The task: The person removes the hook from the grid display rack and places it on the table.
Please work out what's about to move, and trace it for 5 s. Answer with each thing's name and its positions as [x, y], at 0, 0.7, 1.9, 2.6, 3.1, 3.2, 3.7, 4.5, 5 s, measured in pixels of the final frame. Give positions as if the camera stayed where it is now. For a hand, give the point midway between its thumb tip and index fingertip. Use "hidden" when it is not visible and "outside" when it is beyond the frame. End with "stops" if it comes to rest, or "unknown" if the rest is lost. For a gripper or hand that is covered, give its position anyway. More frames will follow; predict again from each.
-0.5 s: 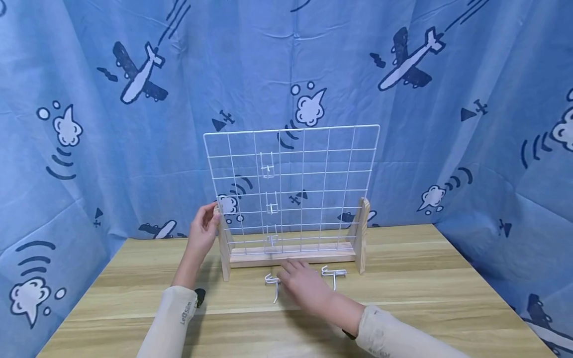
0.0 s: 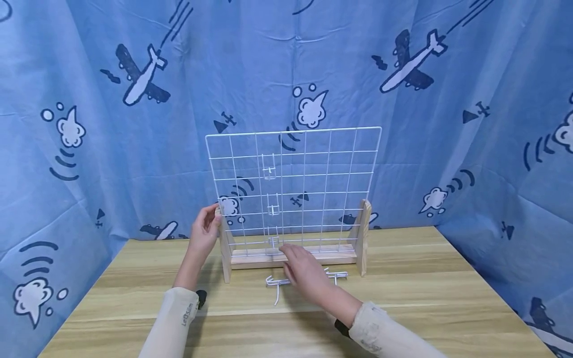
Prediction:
white metal hook: [273, 241] [273, 241] [271, 238] [271, 236] [272, 236] [272, 237] [266, 239] [251, 246] [247, 252]
right hand: [291, 255] [284, 246] [280, 240] [281, 237] [282, 237] [281, 239] [275, 241] [262, 249] [261, 256]

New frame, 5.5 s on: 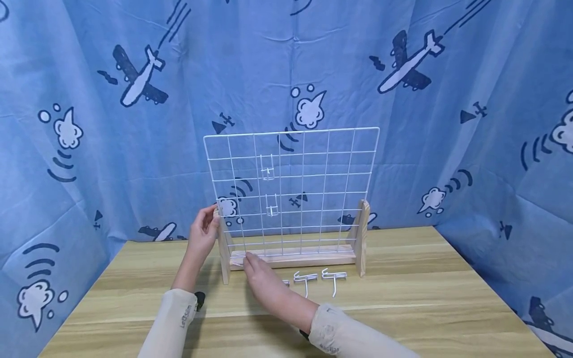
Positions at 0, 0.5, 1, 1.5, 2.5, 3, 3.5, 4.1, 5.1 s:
white metal hook: [242, 261] [242, 271] [242, 281] [242, 284] [243, 289] stops
right hand: [261, 266] [261, 276] [261, 287] [258, 291] [248, 304] [250, 301] [262, 275] [279, 235] [279, 213]

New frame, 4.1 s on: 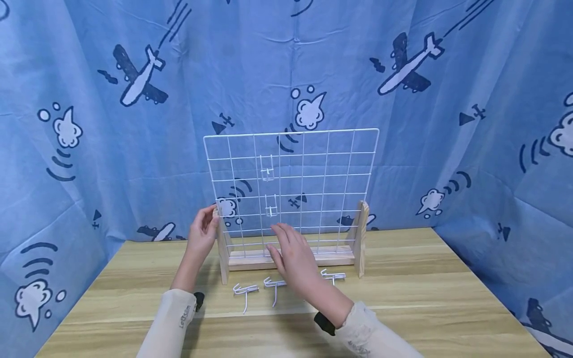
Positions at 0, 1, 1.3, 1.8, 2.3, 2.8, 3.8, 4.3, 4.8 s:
white metal hook: [271, 207] [271, 207] [271, 207] [269, 208] [268, 207] [269, 204] [279, 203] [289, 205] [298, 207]
right hand: [279, 236] [279, 213] [277, 211] [277, 209] [277, 210] [277, 207] [289, 209] [300, 211] [310, 215]

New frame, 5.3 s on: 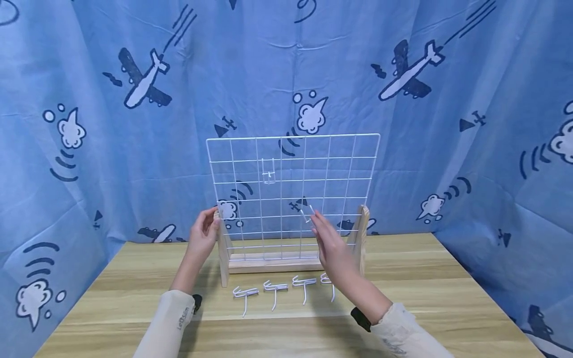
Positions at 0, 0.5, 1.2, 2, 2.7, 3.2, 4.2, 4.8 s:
white metal hook: [308, 214] [318, 227] [320, 246] [321, 261] [318, 275] [318, 286] [317, 291] [317, 294]
right hand: [322, 225] [330, 234] [334, 254] [336, 269] [335, 280] [337, 293] [332, 298] [324, 307]

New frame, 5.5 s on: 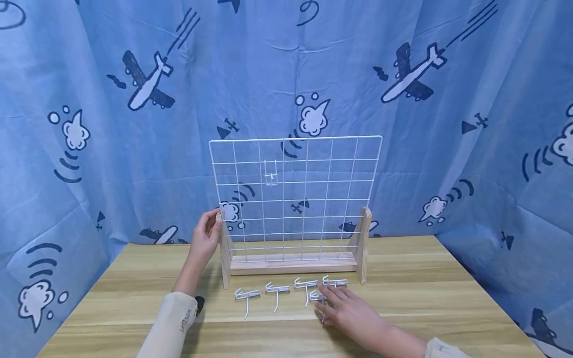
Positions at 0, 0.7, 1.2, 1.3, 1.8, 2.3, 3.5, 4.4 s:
right hand: [328, 312] [320, 274] [310, 241] [308, 233] [291, 196] [280, 181] [277, 175] [278, 171]

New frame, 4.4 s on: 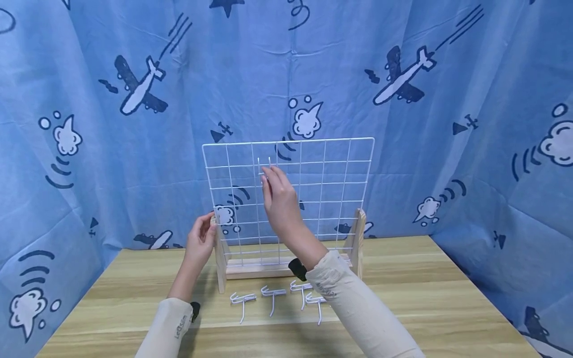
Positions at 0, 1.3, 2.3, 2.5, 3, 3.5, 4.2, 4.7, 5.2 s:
white metal hook: [264, 170] [285, 191] [289, 215] [290, 221] [291, 240] [287, 255] [288, 278] [285, 290] [283, 294]
right hand: [271, 174] [295, 196] [300, 224] [301, 231] [303, 250] [299, 265] [303, 288] [302, 297] [299, 300]

